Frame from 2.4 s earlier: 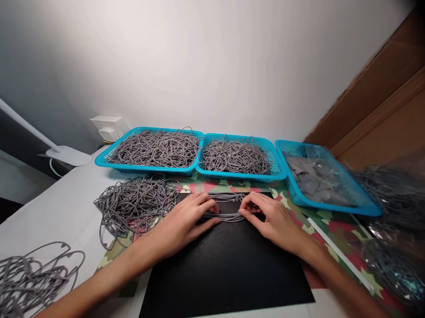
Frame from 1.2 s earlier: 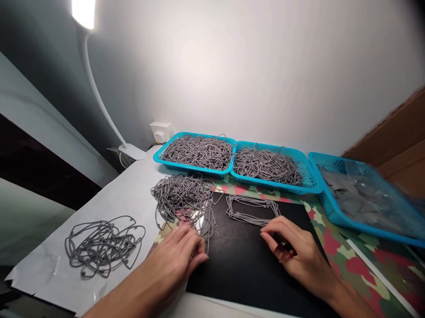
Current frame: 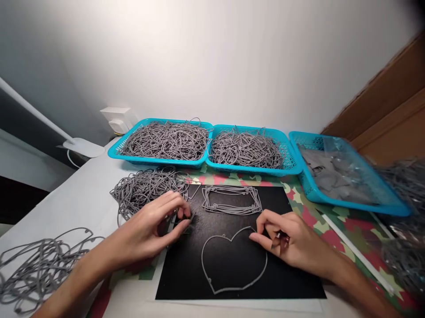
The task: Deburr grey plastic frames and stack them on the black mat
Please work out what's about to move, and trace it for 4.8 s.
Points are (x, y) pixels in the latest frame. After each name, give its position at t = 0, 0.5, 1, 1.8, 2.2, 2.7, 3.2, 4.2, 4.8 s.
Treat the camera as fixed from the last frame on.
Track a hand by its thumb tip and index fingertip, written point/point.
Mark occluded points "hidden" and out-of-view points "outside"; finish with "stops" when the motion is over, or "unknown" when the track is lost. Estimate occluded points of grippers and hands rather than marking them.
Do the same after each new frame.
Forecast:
red-handled thread snips: (280, 237) (267, 235) (261, 244) (278, 223) (279, 224) (278, 223) (288, 227) (299, 231) (288, 225)
grey plastic frame: (234, 260) (238, 260) (225, 272) (236, 256) (237, 251) (237, 246) (242, 244) (246, 247) (243, 241)
left hand: (188, 220)/(189, 222) (218, 285)/(216, 291) (209, 278)/(197, 269) (205, 250)/(205, 255) (205, 239)/(208, 237) (204, 232)/(206, 234) (219, 227)/(219, 232) (224, 235)/(215, 246) (217, 222)/(214, 233)
right hand: (252, 236)/(260, 238) (257, 234)/(259, 240) (245, 255)/(249, 248) (255, 226)/(255, 224) (257, 226)/(259, 232) (259, 223)/(261, 226) (266, 223)/(269, 232) (276, 230)/(280, 235) (266, 221)/(269, 227)

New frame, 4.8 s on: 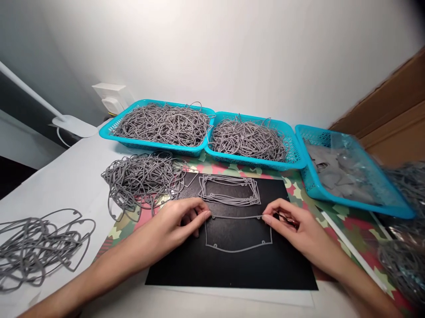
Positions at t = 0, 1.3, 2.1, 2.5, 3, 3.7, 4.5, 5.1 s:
red-handled thread snips: (286, 219) (288, 220) (289, 221) (294, 220) (290, 227) (195, 250) (301, 240) (330, 240)
grey plastic frame: (238, 232) (238, 233) (238, 232) (241, 234) outside hidden hidden hidden
grey plastic frame: (188, 218) (188, 218) (188, 218) (188, 218) (188, 218) (184, 224) (245, 255) (252, 249)
left hand: (212, 213)/(208, 223) (213, 217)/(207, 223) (212, 220)/(208, 223) (213, 233)/(208, 238) outside (33, 231)/(34, 225) (191, 229)/(191, 228) (227, 244)/(225, 244)
right hand: (263, 214)/(265, 221) (265, 215)/(265, 220) (265, 216)/(265, 221) (272, 211)/(271, 218) (271, 221)/(270, 220) (200, 238)/(186, 245) (262, 245)/(267, 247) (284, 256)/(286, 248)

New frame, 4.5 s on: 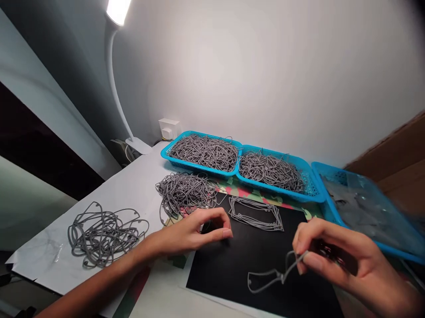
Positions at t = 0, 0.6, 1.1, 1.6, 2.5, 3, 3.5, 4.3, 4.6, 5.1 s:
red-handled thread snips: (330, 254) (354, 255) (347, 291) (317, 289) (307, 251) (310, 258) (310, 260) (295, 215) (295, 219) (212, 250)
grey plastic frame: (276, 273) (283, 267) (270, 279) (268, 283) (262, 255) (261, 260) (261, 259) (259, 216) (255, 216) hidden
grey plastic frame: hidden hidden hidden hidden hidden hidden hidden (210, 224) (210, 224) (201, 220)
left hand: (235, 236)/(231, 238) (263, 255)/(259, 257) (242, 264)/(238, 259) (239, 255)/(231, 252) (238, 231)/(237, 232) (240, 235)/(236, 238) (240, 234)/(236, 238) (241, 200)/(239, 203) (230, 191)/(228, 194) (203, 168)/(204, 170)
right hand: (299, 254)/(300, 261) (317, 265)/(317, 261) (314, 294)/(303, 273) (296, 283)/(297, 292) (283, 245)/(280, 249) (284, 251)/(283, 258) (285, 254)/(282, 257) (279, 209)/(280, 215) (284, 209)/(283, 209) (217, 241)/(209, 238)

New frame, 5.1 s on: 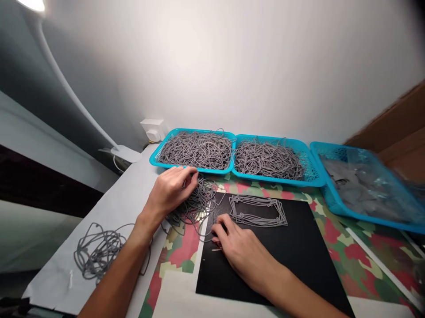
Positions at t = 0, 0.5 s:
red-handled thread snips: (218, 249) (264, 255)
grey plastic frame: (203, 225) (241, 256)
left hand: (196, 172)/(197, 174) (244, 244)/(238, 239)
right hand: (222, 239)/(213, 238) (253, 252)/(245, 256)

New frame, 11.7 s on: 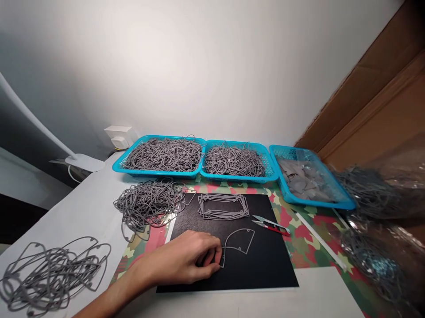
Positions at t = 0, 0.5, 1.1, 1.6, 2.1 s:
grey plastic frame: (232, 246) (231, 247) (221, 258) (226, 244) (226, 258)
left hand: (214, 270)/(213, 269) (212, 270)/(212, 269) (204, 269)/(195, 256) (202, 245)/(201, 244) (205, 240)/(204, 231)

